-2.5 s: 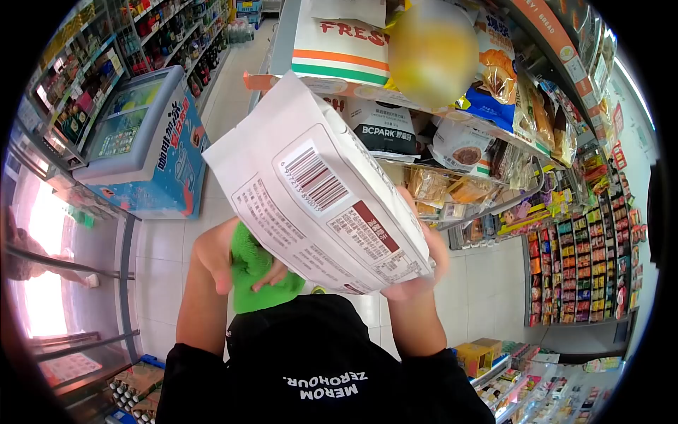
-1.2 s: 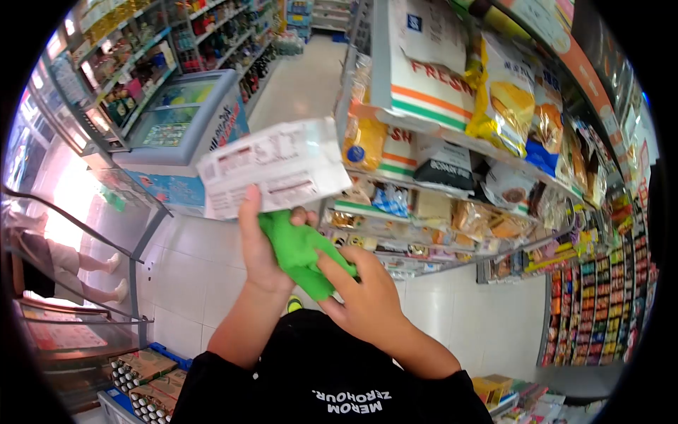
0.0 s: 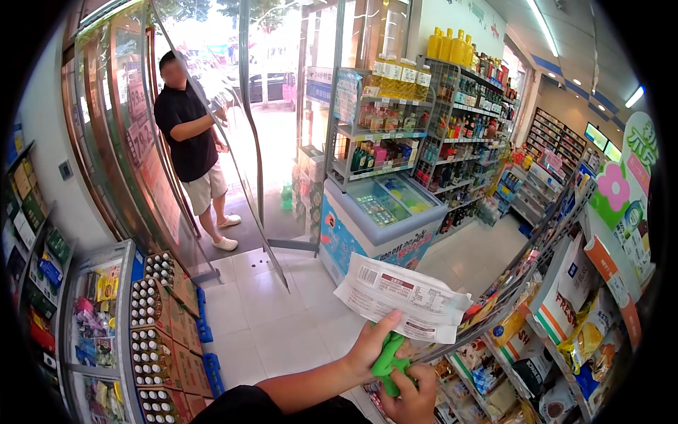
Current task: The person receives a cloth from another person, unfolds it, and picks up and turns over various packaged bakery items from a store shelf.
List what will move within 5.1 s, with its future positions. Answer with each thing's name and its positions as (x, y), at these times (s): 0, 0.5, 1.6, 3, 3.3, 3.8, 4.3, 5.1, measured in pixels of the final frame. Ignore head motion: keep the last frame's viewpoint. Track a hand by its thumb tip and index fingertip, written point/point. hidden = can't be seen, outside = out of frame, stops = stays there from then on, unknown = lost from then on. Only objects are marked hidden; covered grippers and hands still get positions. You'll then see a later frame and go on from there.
white filled-bread package: (403, 299) (425, 311) (472, 353) outside outside outside outside outside
green cloth: (391, 363) (412, 372) (440, 374) outside outside outside outside outside
left hand: (393, 312)/(413, 312) (417, 324)/(435, 323) (456, 359)/(467, 355) outside outside outside outside outside
right hand: (380, 389)/(395, 371) (404, 388)/(417, 372) (474, 378)/(488, 372) outside unknown

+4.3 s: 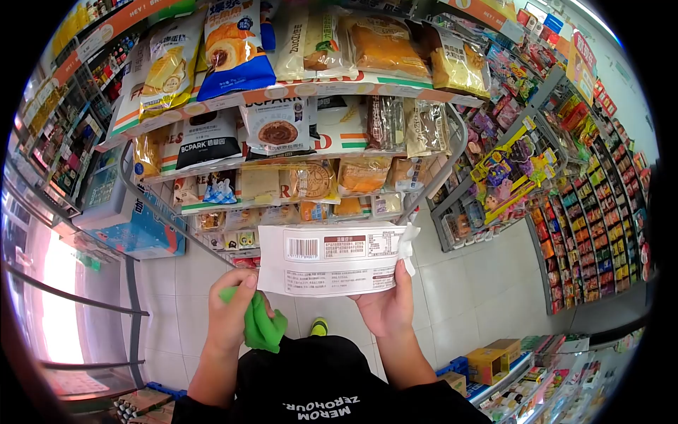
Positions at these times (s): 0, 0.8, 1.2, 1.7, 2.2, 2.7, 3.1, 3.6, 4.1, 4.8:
white filled-bread package: (334, 260) (276, 243) (253, 241) (249, 245) (251, 249) (243, 250) (242, 254) (244, 254) (242, 255) (229, 257)
green cloth: (260, 320) (209, 299) (193, 290) (195, 291) (197, 290) (190, 295) (190, 295) (192, 293) (190, 298) (181, 299)
left hand: (250, 275)/(258, 282) (213, 264)/(213, 258) (195, 250)/(194, 251) (197, 248)/(199, 256) (196, 248)/(197, 258) (189, 253)/(191, 264) (192, 252)/(193, 263) (195, 252)/(195, 262) (197, 261)/(209, 260) (189, 266)/(200, 262)
right hand: (404, 259)/(370, 237) (349, 241)/(316, 222) (325, 240)/(297, 219) (310, 242)/(286, 225) (313, 246)/(292, 229) (309, 243)/(281, 231) (306, 244)/(279, 232) (307, 245)/(284, 231) (305, 244)/(283, 229) (288, 247)/(266, 234)

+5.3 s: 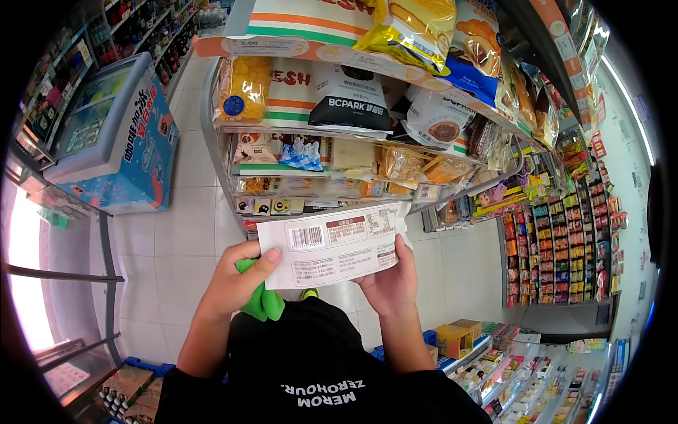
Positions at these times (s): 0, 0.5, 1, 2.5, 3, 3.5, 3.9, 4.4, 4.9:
white filled-bread package: (331, 246) (307, 229) (289, 213) (302, 205) (324, 204) (329, 211) (336, 213) (338, 213) (335, 207)
green cloth: (262, 294) (229, 282) (269, 278) (289, 275) (297, 270) (315, 275) (319, 276) (314, 277) (306, 269)
left hand: (277, 252)/(288, 251) (233, 278)/(270, 247) (270, 237)/(278, 215) (295, 264)/(288, 158) (321, 245)/(316, 211) (313, 217)/(316, 208) (303, 213)/(323, 213) (309, 221)/(315, 213) (306, 215)/(306, 205)
right hand: (401, 237)/(368, 221) (377, 242)/(342, 218) (337, 244)/(335, 212) (323, 265)/(354, 183) (350, 247)/(372, 186) (367, 239)/(405, 188) (375, 233)/(393, 198) (372, 232)/(388, 199) (368, 231)/(386, 198)

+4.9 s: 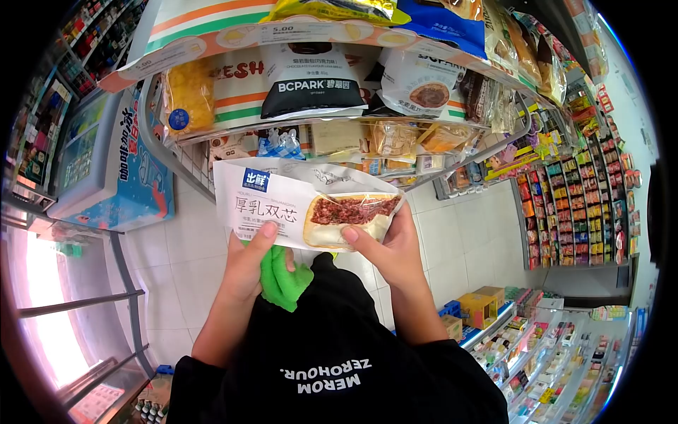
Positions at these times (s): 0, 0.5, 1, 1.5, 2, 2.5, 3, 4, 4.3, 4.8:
white filled-bread package: (305, 207) (304, 206) (311, 217) (318, 209) (326, 210) (321, 207) (323, 211) (282, 228) (272, 229) (191, 204)
green cloth: (283, 279) (280, 275) (279, 270) (283, 272) (285, 270) (283, 269) (286, 278) (255, 306) (257, 311) (187, 340)
left hand: (271, 222)/(277, 207) (269, 229)/(275, 207) (272, 203)/(293, 195) (289, 197)/(303, 209) (285, 198)/(295, 226) (296, 197)/(304, 220) (287, 198)/(302, 229) (263, 255)/(272, 237) (263, 265)/(265, 231) (178, 299)/(167, 174)
right hand: (345, 230)/(367, 185) (345, 248)/(360, 195) (334, 246)/(353, 208) (351, 237)/(354, 222) (356, 235)/(370, 209) (359, 236)/(361, 216) (359, 242)/(362, 227) (342, 261)/(346, 234) (343, 277)/(348, 230) (351, 305)/(339, 209)

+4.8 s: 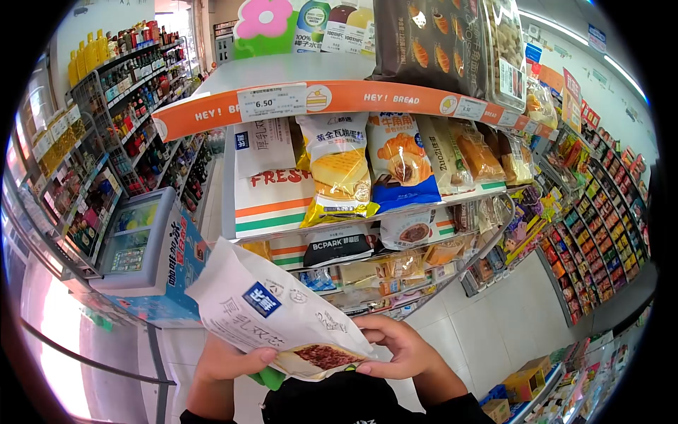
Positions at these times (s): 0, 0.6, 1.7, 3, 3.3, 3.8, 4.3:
white filled-bread package: (278, 316) (258, 214) (262, 176) stops
green cloth: (269, 377) (203, 309) (214, 267) (223, 278) (226, 277) (273, 294) (331, 343)
yellow and white cake bag: (337, 167) (337, 167) (337, 167) (339, 161) (349, 163) (366, 172) (358, 273)
left hand: (271, 354)/(262, 301) (231, 256)/(207, 199) (255, 234)/(224, 198) (252, 232)/(231, 183) (248, 237)/(232, 187) (304, 275)/(297, 225) (357, 320)/(347, 285)
right hand: (360, 369)/(349, 319) (305, 276)/(303, 229) (359, 270)/(371, 237) (381, 203)/(386, 198) (410, 192)/(412, 191) (426, 202)/(434, 201) (434, 301)/(445, 299)

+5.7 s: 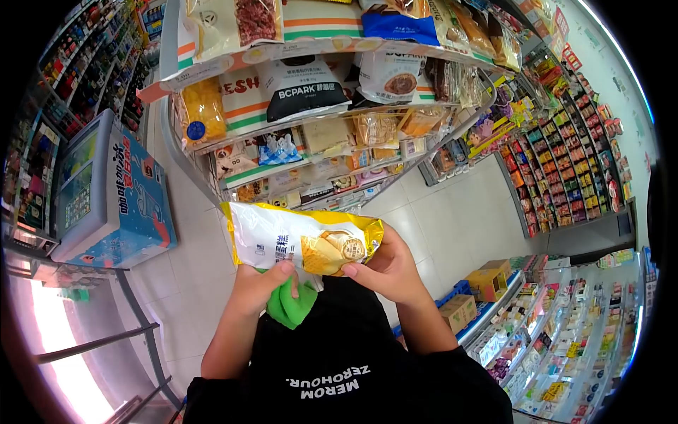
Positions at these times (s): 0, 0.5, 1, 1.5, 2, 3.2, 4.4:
green cloth: (291, 302) (333, 283) (386, 280) (421, 261) (415, 276) (359, 266) (315, 262)
yellow and white cake bag: (302, 240) (349, 216) (414, 215) (441, 195) (409, 218) (366, 193) (329, 192)
left hand: (289, 263)/(284, 234) (328, 235)/(313, 215) (414, 232)/(395, 208) (440, 222)/(416, 208) (408, 239)/(390, 227) (372, 224)/(354, 203) (328, 220)/(323, 214)
right hand: (344, 270)/(346, 221) (381, 239)/(376, 203) (421, 242)/(402, 219) (452, 216)/(438, 201) (463, 31)/outside outside (392, 224)/(391, 204)

